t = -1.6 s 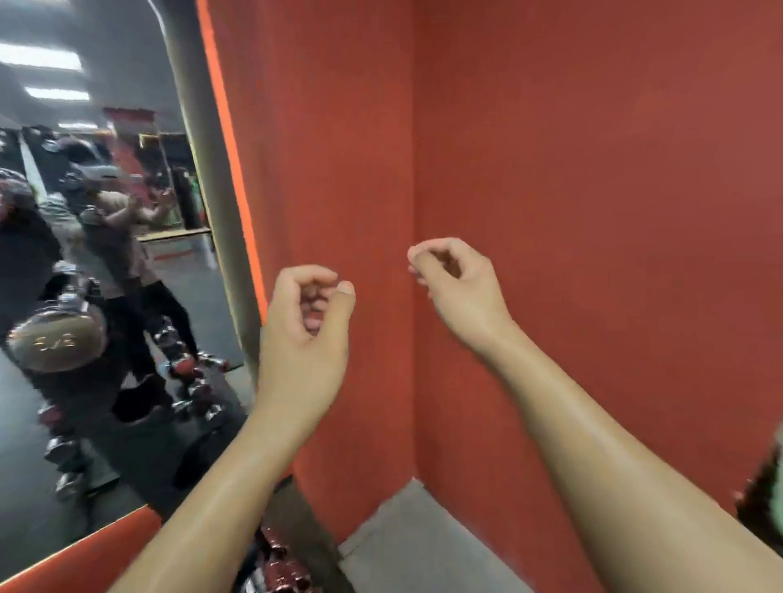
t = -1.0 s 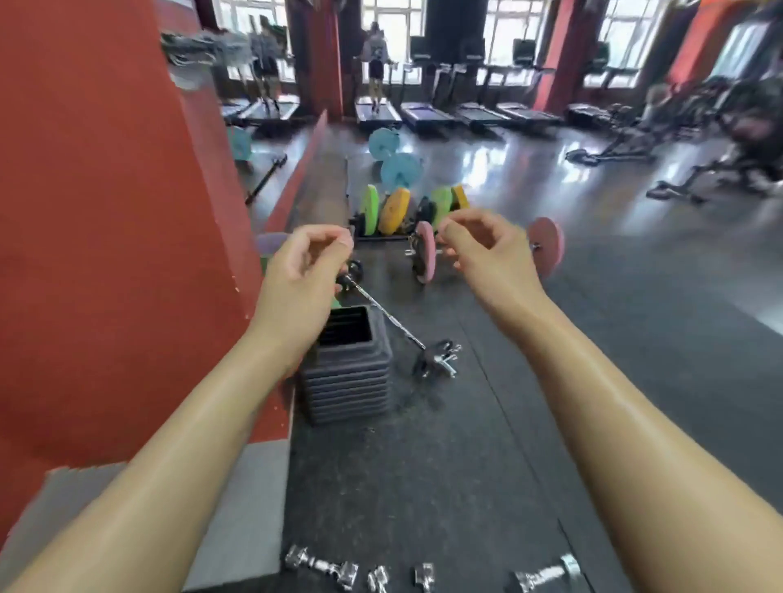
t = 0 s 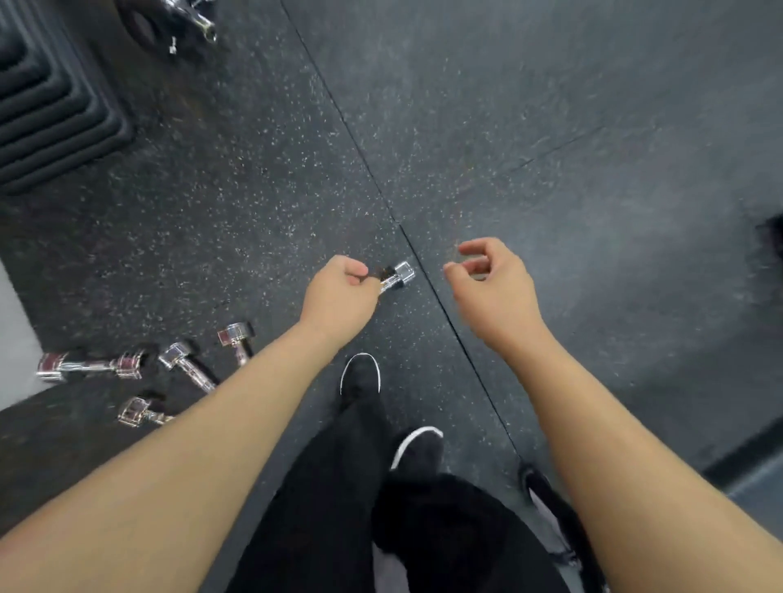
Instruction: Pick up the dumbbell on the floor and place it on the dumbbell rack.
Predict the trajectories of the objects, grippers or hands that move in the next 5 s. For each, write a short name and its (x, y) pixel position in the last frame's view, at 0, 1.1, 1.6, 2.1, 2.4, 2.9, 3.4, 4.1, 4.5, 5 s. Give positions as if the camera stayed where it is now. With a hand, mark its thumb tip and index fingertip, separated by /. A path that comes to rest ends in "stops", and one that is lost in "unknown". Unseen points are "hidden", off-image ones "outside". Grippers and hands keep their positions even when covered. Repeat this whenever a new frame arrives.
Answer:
small chrome dumbbell: (387, 281) (367, 265) outside hidden hidden hidden hidden hidden hidden hidden
left hand: (373, 276)/(367, 269) (342, 274)/(332, 279) outside unknown
right hand: (450, 260)/(455, 247) (370, 242)/(393, 236) unknown

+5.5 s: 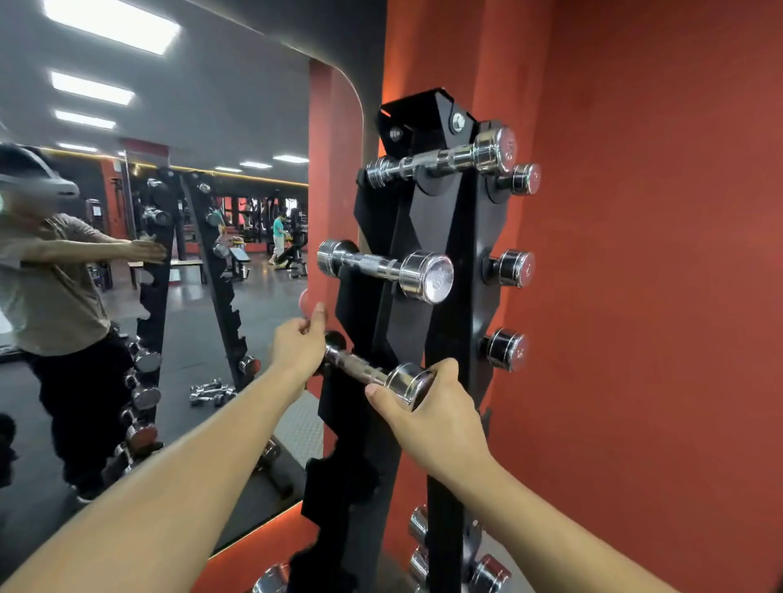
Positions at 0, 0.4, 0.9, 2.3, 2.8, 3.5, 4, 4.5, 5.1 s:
left hand: (319, 301)/(322, 339) (306, 305)/(311, 306) (482, 317)/(493, 316) unknown
right hand: (368, 384)/(421, 383) (432, 335)/(459, 335) (707, 325)/(703, 337) unknown

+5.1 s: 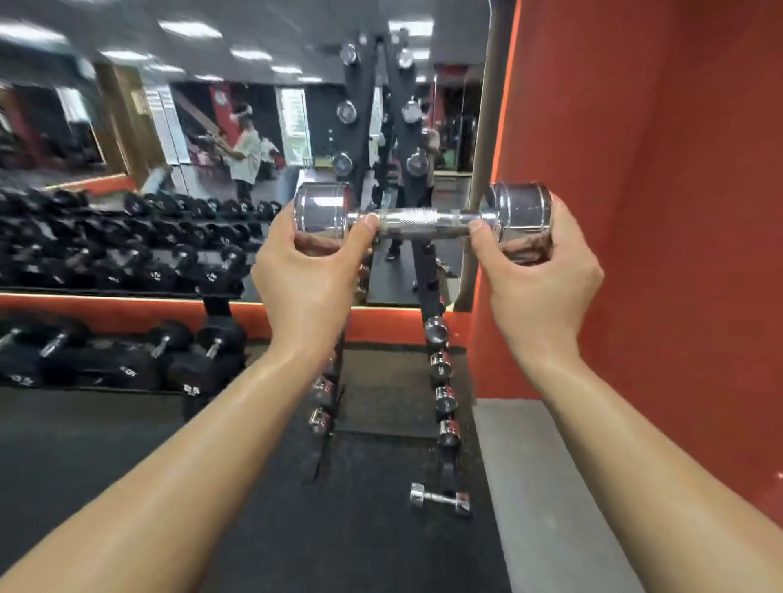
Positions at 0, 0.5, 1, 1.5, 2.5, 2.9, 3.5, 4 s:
small chrome dumbbell: (422, 221) (240, 137) (291, 162) (311, 180) (348, 205) (353, 212) stops
left hand: (369, 215)/(343, 222) (195, 128)/(173, 126) (265, 150)/(255, 152) (290, 166)/(290, 173) (337, 191)/(337, 189) (345, 195)/(348, 194) (312, 156)/(305, 150) (322, 187)/(322, 180)
right hand: (487, 218)/(521, 201) (280, 138)/(320, 123) (307, 161)/(326, 155) (311, 177)/(327, 175) (333, 198)/(340, 198) (331, 198)/(339, 203) (342, 161)/(350, 167) (334, 195)/(342, 200)

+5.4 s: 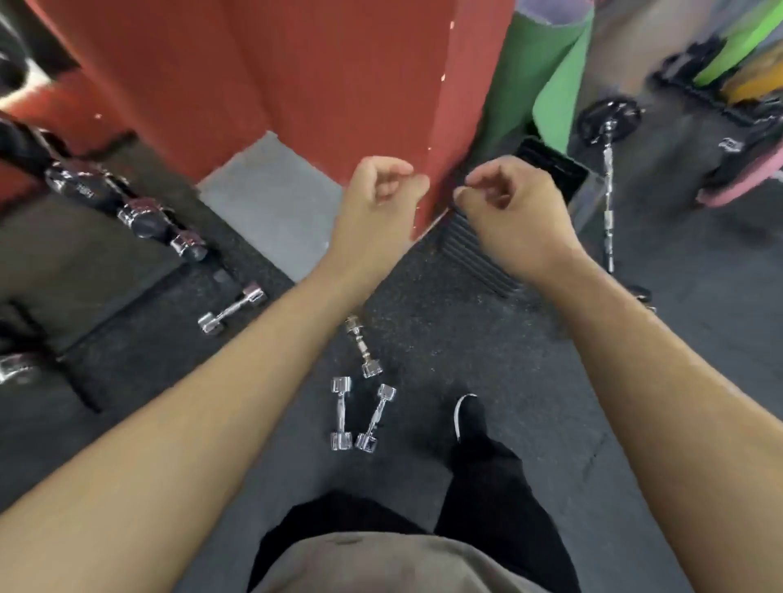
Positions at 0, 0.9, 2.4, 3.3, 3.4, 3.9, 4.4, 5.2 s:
small chrome dumbbell: (376, 418) (376, 418) hidden hidden hidden outside outside outside
left hand: (424, 173)/(418, 168) (366, 422)/(358, 440) unknown
right hand: (459, 188)/(464, 185) (388, 393)/(388, 381) unknown

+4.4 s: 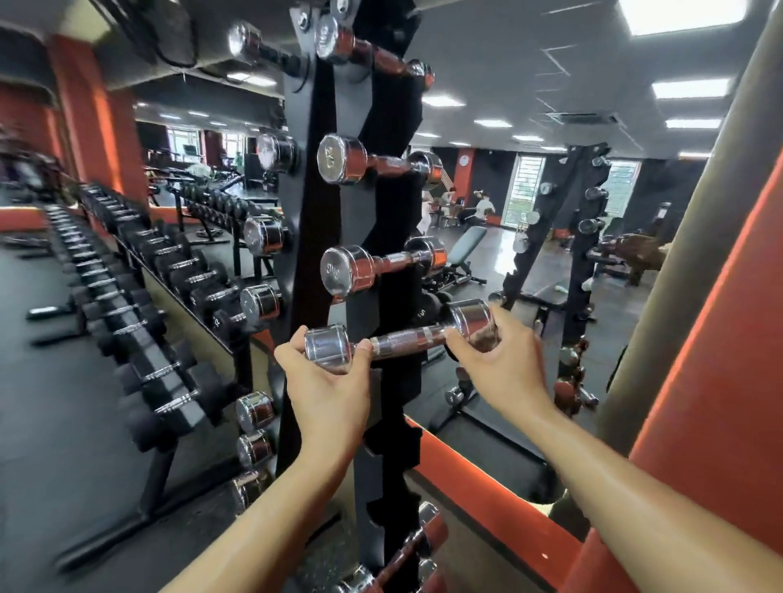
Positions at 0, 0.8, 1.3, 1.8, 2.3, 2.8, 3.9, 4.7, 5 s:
small chrome dumbbell: (404, 340) (398, 345) (393, 352) stops
left hand: (370, 335)/(311, 329) (382, 342)/(346, 344) (378, 315)/(348, 313) (324, 235)/(315, 228) unknown
right hand: (450, 332)/(463, 336) (425, 331)/(429, 331) (453, 292)/(444, 290) (476, 248)/(468, 269) outside unknown

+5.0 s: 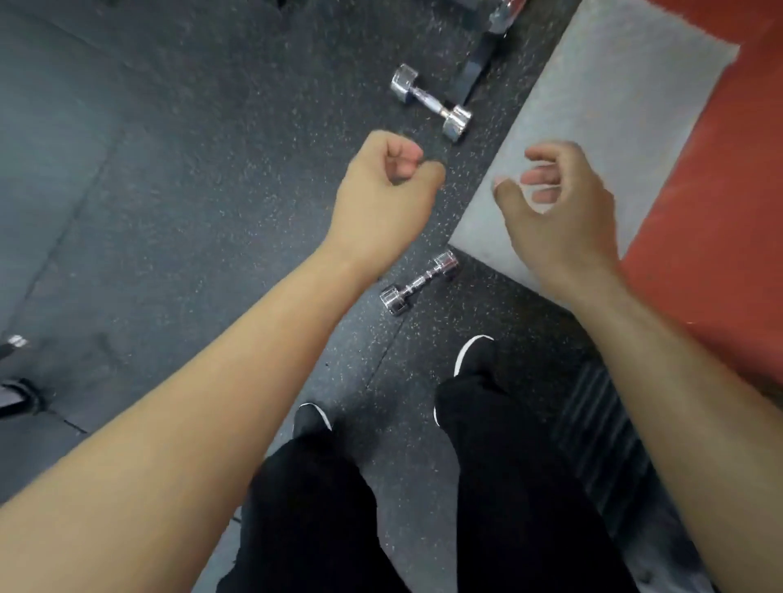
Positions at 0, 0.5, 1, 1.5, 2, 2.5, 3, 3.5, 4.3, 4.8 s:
small chrome dumbbell: (418, 282) (418, 282) (419, 275) (421, 258) hidden hidden hidden hidden hidden hidden
left hand: (435, 161)/(424, 156) (405, 266)/(380, 266) (403, 280)/(386, 295) (400, 255)/(376, 268) unknown
right hand: (499, 174)/(524, 152) (439, 258)/(459, 231) (430, 264)/(447, 242) (435, 239)/(453, 220) unknown

